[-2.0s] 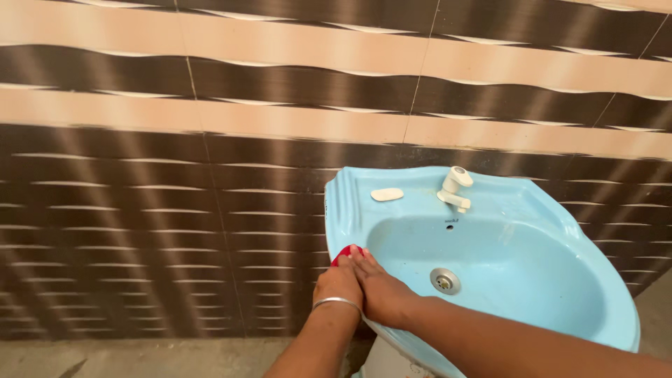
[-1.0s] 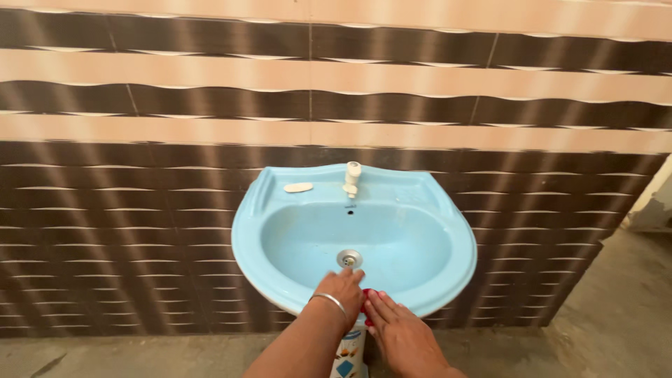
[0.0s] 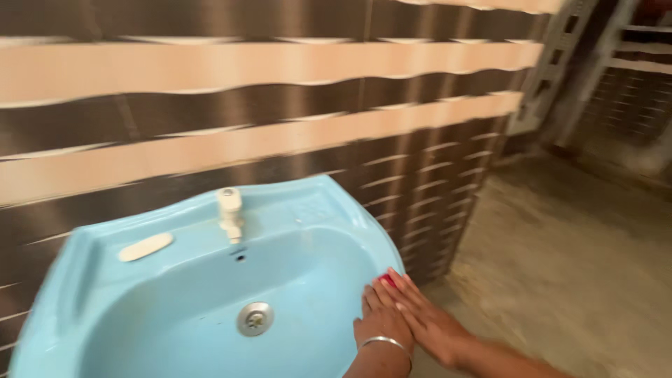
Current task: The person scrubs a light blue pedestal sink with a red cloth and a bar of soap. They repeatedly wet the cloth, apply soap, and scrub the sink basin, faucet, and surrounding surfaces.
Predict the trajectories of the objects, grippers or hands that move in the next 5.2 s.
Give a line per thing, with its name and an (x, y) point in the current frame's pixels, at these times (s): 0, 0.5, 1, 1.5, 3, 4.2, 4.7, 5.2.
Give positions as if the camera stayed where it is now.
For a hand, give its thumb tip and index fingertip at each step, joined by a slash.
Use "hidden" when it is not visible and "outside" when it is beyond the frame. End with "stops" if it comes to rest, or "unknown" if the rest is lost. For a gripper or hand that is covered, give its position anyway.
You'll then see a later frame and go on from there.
red cloth: (386, 281) (384, 238) (372, 213) (387, 239) (324, 186) (310, 213) (303, 211) (284, 205)
left hand: (400, 312)/(373, 281) (389, 264)/(367, 229) (375, 236)/(368, 203) (396, 277)/(382, 239) (332, 216)/(321, 196) (317, 245)/(307, 221) (306, 229)/(299, 211) (288, 228)/(276, 206)
right hand: (401, 308)/(385, 280) (383, 257)/(378, 237) (368, 232)/(367, 211) (389, 265)/(385, 240) (328, 205)/(325, 191) (323, 239)/(314, 217) (313, 233)/(307, 215) (295, 227)/(290, 209)

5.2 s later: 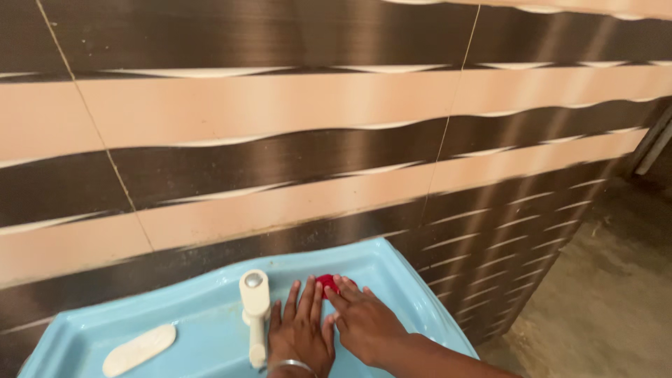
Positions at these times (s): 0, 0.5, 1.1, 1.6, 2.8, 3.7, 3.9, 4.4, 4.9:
red cloth: (327, 285) (310, 310) (292, 306) hidden (239, 311) (257, 266) (267, 266) (253, 273) (246, 282)
left hand: (331, 320)/(317, 284) (320, 348)/(297, 305) (311, 363)/(299, 320) (302, 346)/(310, 332) (232, 343)/(236, 310) (225, 298)/(244, 271) (231, 293)/(252, 265) (221, 315)/(242, 289) (232, 254)/(255, 253)
right hand: (340, 320)/(334, 289) (326, 342)/(309, 311) (307, 335)/(288, 310) (333, 326)/(321, 323) (238, 282)/(251, 287) (270, 272)/(267, 271) (284, 269)/(274, 263) (279, 286)/(265, 283) (241, 279)/(262, 291)

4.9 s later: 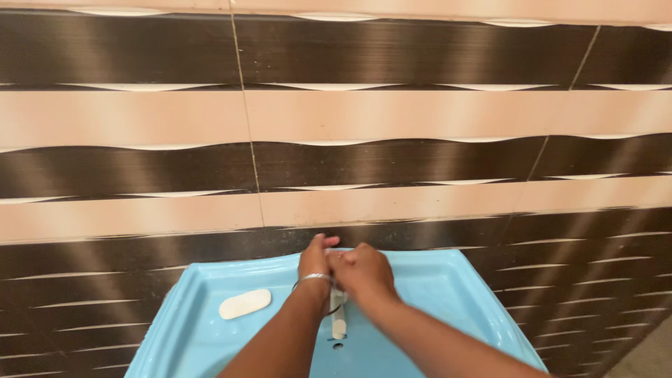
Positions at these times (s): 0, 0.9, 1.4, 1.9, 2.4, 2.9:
red cloth: (332, 263) (321, 275) (330, 261) (396, 264) (399, 290) (379, 280)
left hand: (320, 239)/(338, 242) (301, 258)/(334, 253) (319, 268)/(331, 266) (385, 270)/(376, 261) (394, 314)/(391, 292) (403, 306)/(388, 273)
right hand: (333, 258)/(346, 273) (326, 251)/(330, 264) (347, 262)/(344, 250) (396, 270)/(398, 271) (420, 314)/(404, 294) (408, 292)/(403, 285)

